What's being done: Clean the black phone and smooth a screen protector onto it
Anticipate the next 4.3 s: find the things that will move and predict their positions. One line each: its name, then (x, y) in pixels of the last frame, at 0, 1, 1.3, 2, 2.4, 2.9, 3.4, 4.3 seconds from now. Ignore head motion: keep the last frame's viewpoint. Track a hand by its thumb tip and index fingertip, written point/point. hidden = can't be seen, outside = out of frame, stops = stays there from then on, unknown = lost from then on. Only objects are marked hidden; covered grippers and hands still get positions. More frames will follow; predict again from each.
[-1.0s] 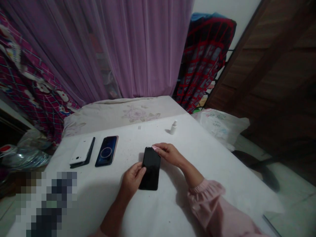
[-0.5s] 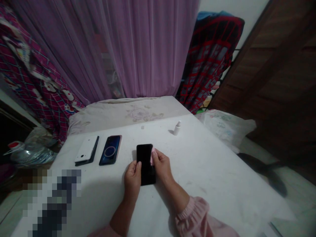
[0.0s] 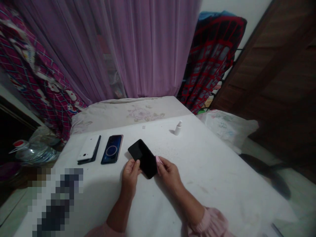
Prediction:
black phone: (144, 158) (152, 162) (159, 162) (161, 165) (161, 164) (160, 162) stops
small pink cleaning cloth: (158, 161) (169, 155) (169, 154) (171, 153) (173, 151) (171, 149) stops
left hand: (139, 160)/(139, 162) (145, 162)/(146, 164) (150, 168)/(147, 160) (155, 179)/(152, 162) (152, 177)/(151, 160) (148, 175)/(151, 158) stops
right hand: (156, 161)/(151, 161) (167, 153)/(163, 150) unknown

